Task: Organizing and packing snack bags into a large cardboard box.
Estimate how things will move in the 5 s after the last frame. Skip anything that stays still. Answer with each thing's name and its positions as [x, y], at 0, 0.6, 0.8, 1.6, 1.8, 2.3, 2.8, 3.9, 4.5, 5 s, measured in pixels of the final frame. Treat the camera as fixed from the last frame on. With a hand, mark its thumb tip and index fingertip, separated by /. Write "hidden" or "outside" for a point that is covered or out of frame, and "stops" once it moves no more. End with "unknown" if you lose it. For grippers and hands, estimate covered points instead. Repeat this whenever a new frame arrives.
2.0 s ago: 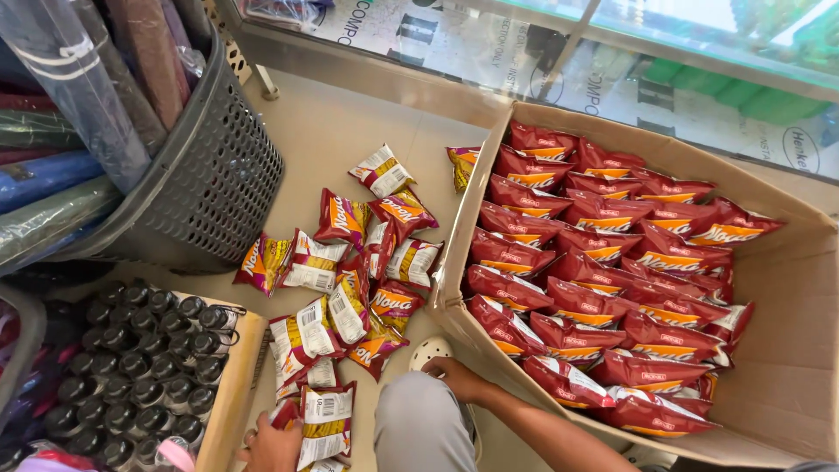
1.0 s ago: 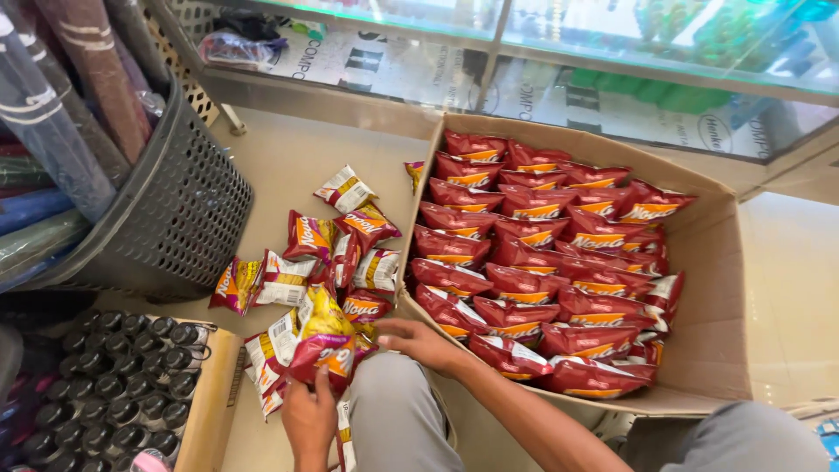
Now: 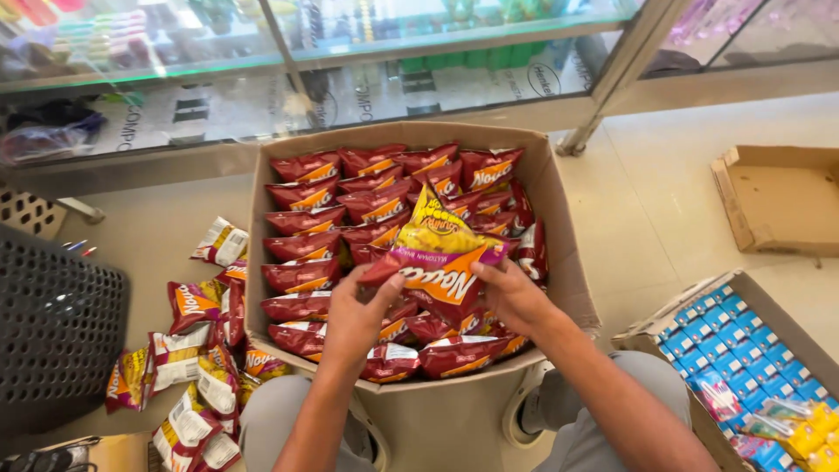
red and yellow Nova snack bag: [437, 260] [476, 263] [479, 263] [464, 285] [463, 288] [462, 294] [448, 271] [463, 307] [483, 322] [485, 181]
left hand: [398, 281]/[396, 271] [409, 292]/[414, 301] [413, 293]/[415, 307] [415, 287]/[414, 282] [413, 286]/[413, 283] [420, 284]/[417, 274] [440, 299]/[419, 269] [409, 287]/[415, 272] [438, 329]/[437, 286] [451, 213]/[430, 184]
right hand: [475, 265]/[459, 253] [505, 263]/[497, 255] [524, 249]/[505, 244] [506, 265]/[491, 259] [506, 267]/[490, 262] [504, 271]/[486, 266] [516, 258]/[471, 284] [494, 293]/[472, 282] [493, 272]/[475, 283] [539, 195]/[539, 175]

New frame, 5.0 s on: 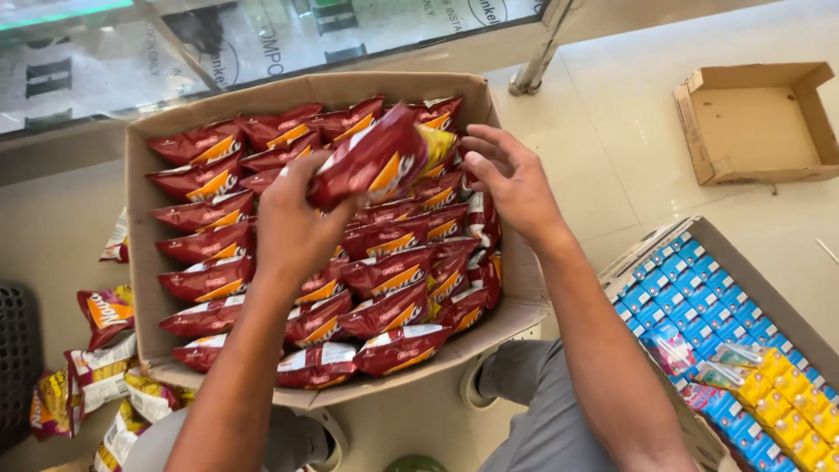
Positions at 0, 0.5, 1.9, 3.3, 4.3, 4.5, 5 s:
red and yellow Nova snack bag: [380, 160] [446, 118] [441, 161] [464, 159] stops
red and yellow Nova snack bag: hidden hidden hidden hidden outside [254, 456] [244, 447]
left hand: [363, 194]/[332, 160] [418, 133]/[412, 95] [411, 153]/[412, 148] [83, 341]/[76, 346] outside outside [260, 449]/[236, 454]
right hand: [474, 157]/[473, 131] [478, 154]/[482, 121] [460, 169]/[465, 147] [364, 368]/[357, 353] [320, 407]/[321, 389] [305, 413]/[308, 399] [267, 437]/[272, 435]

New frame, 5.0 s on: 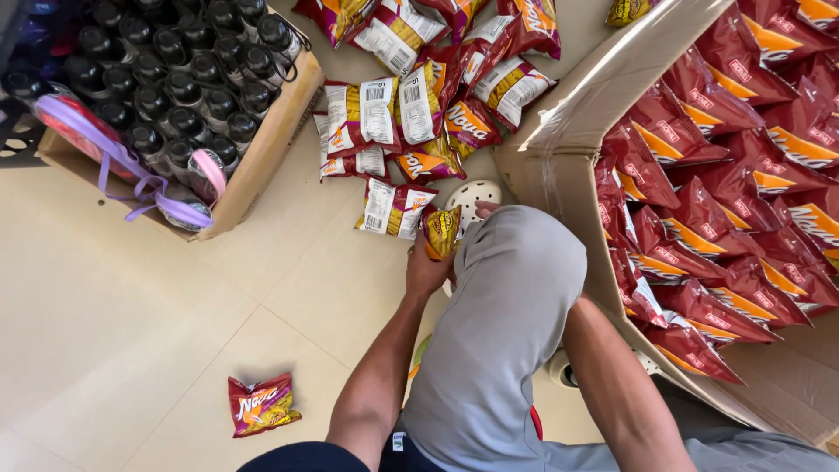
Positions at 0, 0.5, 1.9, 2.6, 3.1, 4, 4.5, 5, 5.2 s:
red and yellow Nova snack bag: [440, 232] [448, 238] outside outside outside outside outside outside outside
left hand: [456, 250]/[422, 227] [436, 252]/[418, 241] outside outside outside outside outside outside outside
right hand: [494, 261]/[477, 253] [491, 223]/[461, 221] outside outside outside outside outside outside outside

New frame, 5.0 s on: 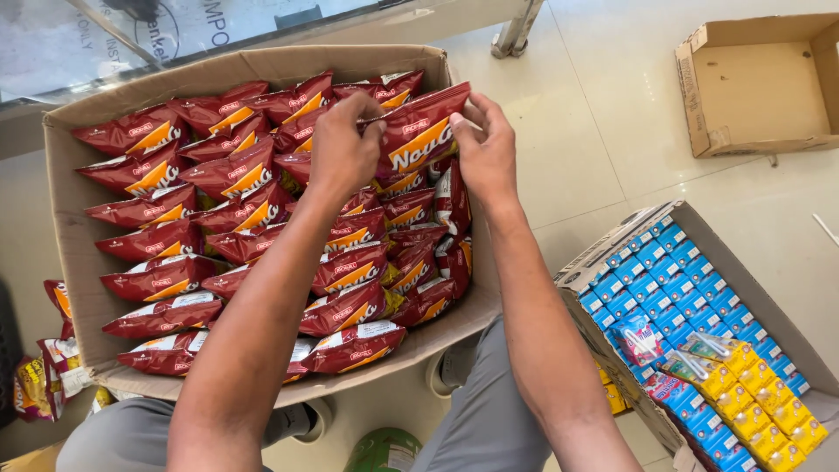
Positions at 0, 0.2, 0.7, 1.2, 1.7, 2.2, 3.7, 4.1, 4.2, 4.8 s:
red and yellow Nova snack bag: [422, 135] [412, 148] [407, 161] [409, 160] [408, 161] [451, 168] stops
red and yellow Nova snack bag: hidden hidden hidden hidden hidden hidden [248, 421] [243, 407] [238, 403] [138, 427]
left hand: [380, 121]/[375, 113] [376, 142]/[371, 136] [369, 150]/[374, 146] [375, 148]/[373, 141] [372, 158]/[352, 129] [3, 297]/outside [246, 425]/[238, 438] [239, 421]/[225, 426] [233, 431]/[217, 430] outside
right hand: [457, 116]/[469, 91] [439, 128]/[450, 101] [431, 139]/[437, 120] [426, 145]/[429, 134] [430, 136]/[432, 132] [418, 184]/[416, 162] [258, 387]/[265, 379] [257, 381]/[267, 373] [248, 381]/[259, 380] [161, 420]/[147, 382]

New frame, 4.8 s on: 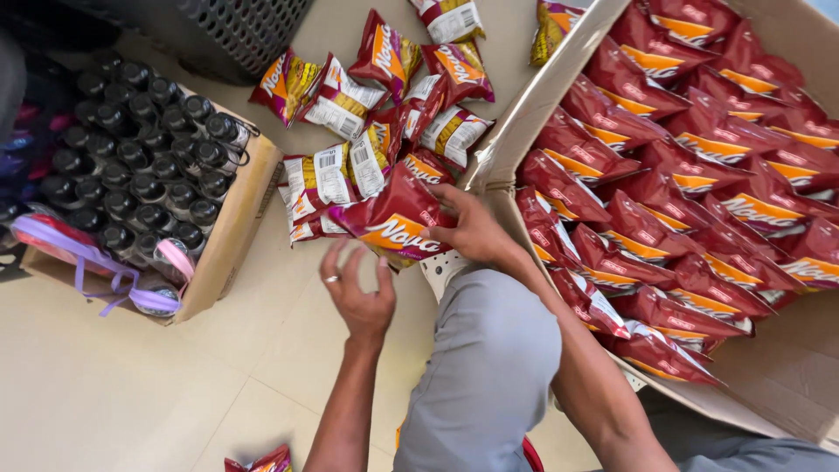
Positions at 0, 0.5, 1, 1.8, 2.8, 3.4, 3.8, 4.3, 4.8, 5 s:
red and yellow Nova snack bag: [397, 219] [540, 281] [795, 338] outside outside outside outside [832, 317] [823, 317] [837, 323]
left hand: [382, 260]/[363, 248] [508, 290]/[494, 195] [691, 304]/[665, 237] outside outside [810, 265]/[801, 256] [782, 261]/[773, 253] [763, 258]/[756, 252] [760, 263]/[753, 254] [769, 259]/[763, 245]
right hand: [424, 232]/[428, 190] [543, 261]/[533, 202] [799, 283]/[808, 240] outside outside outside outside [830, 289]/outside [823, 289]/[838, 271] [830, 290]/outside

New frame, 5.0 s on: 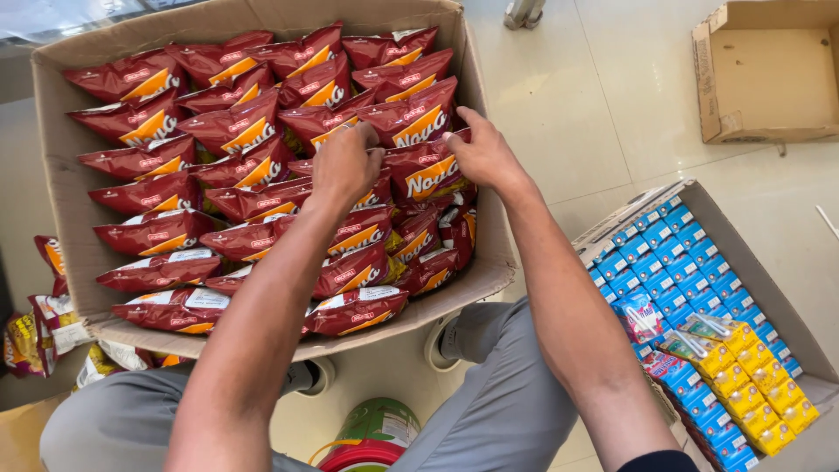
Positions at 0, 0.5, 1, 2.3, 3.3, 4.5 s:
red and yellow Nova snack bag: [426, 172] [411, 227] stops
red and yellow Nova snack bag: hidden hidden [188, 334] [215, 343] [67, 355] [341, 437]
left hand: [379, 153]/[370, 145] [24, 244]/[20, 239] [147, 434]/[145, 428] [241, 362]/[237, 357] [90, 390]/[98, 370] [302, 375]/[295, 351]
right hand: [448, 135]/[463, 106] [419, 148]/[429, 112] [291, 400]/[286, 391] [252, 334]/[256, 323] [145, 338]/[151, 335] [412, 335]/[407, 318]

